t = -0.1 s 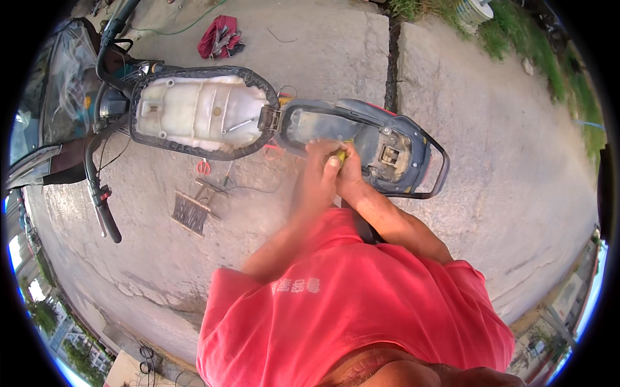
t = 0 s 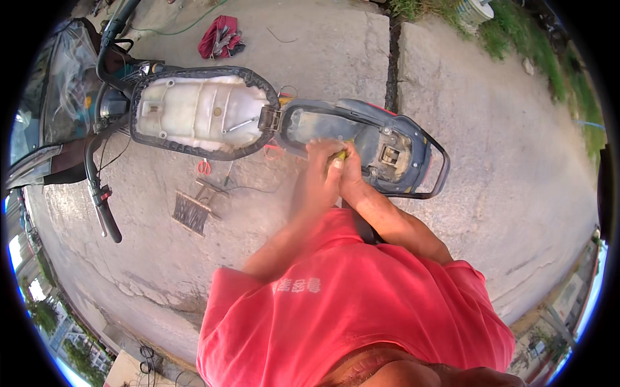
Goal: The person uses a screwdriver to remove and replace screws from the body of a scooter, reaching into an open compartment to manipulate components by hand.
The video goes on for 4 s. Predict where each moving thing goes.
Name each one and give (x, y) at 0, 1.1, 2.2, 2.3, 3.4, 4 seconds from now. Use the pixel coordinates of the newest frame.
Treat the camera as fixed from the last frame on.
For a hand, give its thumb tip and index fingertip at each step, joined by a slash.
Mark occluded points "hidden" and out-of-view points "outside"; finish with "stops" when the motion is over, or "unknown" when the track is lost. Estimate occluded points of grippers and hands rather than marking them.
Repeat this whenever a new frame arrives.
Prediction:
yellow-handled screwdriver: (343, 154) (463, 152) (347, 124) (347, 124) (360, 134) (364, 136)
grey plastic cover panel: hidden hidden (324, 145) (325, 145) (340, 153) (344, 157)
left hand: (335, 161)/(338, 147) (305, 125)/(287, 117) (336, 159)/(333, 142) (335, 158)/(333, 142) (309, 122)/(302, 111) (310, 122)/(308, 112)
right hand: (340, 141)/(323, 139) (453, 146)/(450, 147) (333, 134)/(339, 142) (333, 133)/(339, 141) (345, 148)/(353, 153) (348, 150)/(355, 154)

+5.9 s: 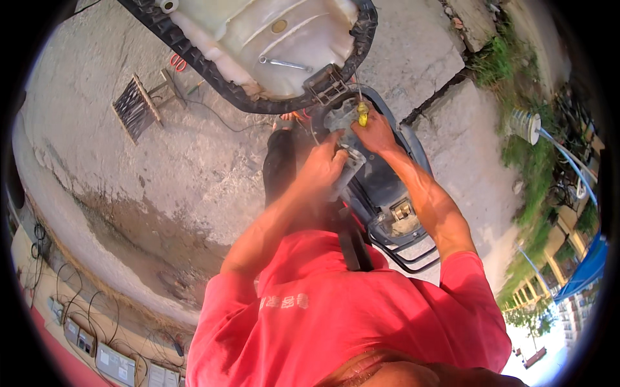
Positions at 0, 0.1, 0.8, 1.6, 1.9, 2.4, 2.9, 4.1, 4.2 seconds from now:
yellow-handled screwdriver: (362, 110) (361, 109) (353, 110) (351, 114) (362, 118) (385, 152) (396, 185) (373, 197) (374, 196)
grey plastic cover panel: (346, 150) (346, 148) (345, 149) (343, 154) (347, 149) (351, 148) (350, 162) (362, 190) (362, 188)
left hand: (341, 155)/(341, 136) (344, 149)/(339, 126) (339, 133)/(324, 110) (343, 135)/(325, 111) (344, 130)/(323, 106) (347, 131)/(326, 109) (357, 140)/(351, 133) (358, 152)/(365, 161) (360, 149)/(368, 159)
right hand: (355, 122)/(360, 101) (355, 122)/(359, 99) (349, 124)/(354, 96) (349, 128)/(353, 99) (359, 131)/(360, 115) (376, 155)/(380, 164) (394, 194)/(392, 199) (363, 216)/(357, 209) (362, 214)/(355, 206)

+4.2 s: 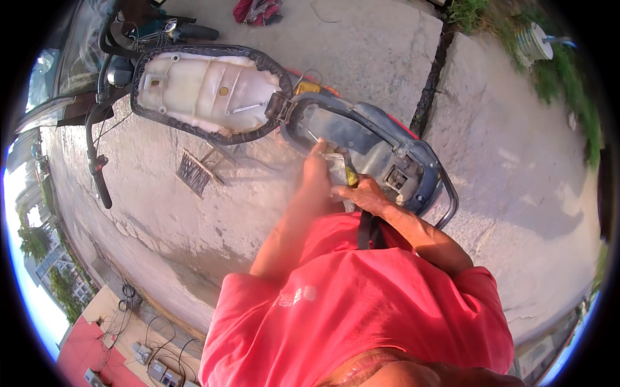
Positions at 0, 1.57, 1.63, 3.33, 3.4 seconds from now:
yellow-handled screwdriver: (348, 173) (293, 140) (293, 140) stops
grey plastic cover panel: (335, 170) (360, 146) (361, 144) (335, 144) (336, 143)
left hand: (321, 140)/(334, 145) (295, 150)/(300, 135) (294, 151)/(299, 136) (289, 152)/(297, 136) (289, 152)/(297, 136)
right hand: (337, 191)/(338, 188) (361, 156)/(371, 152) (361, 155)/(371, 151) (344, 149)/(333, 125) (346, 148)/(334, 125)

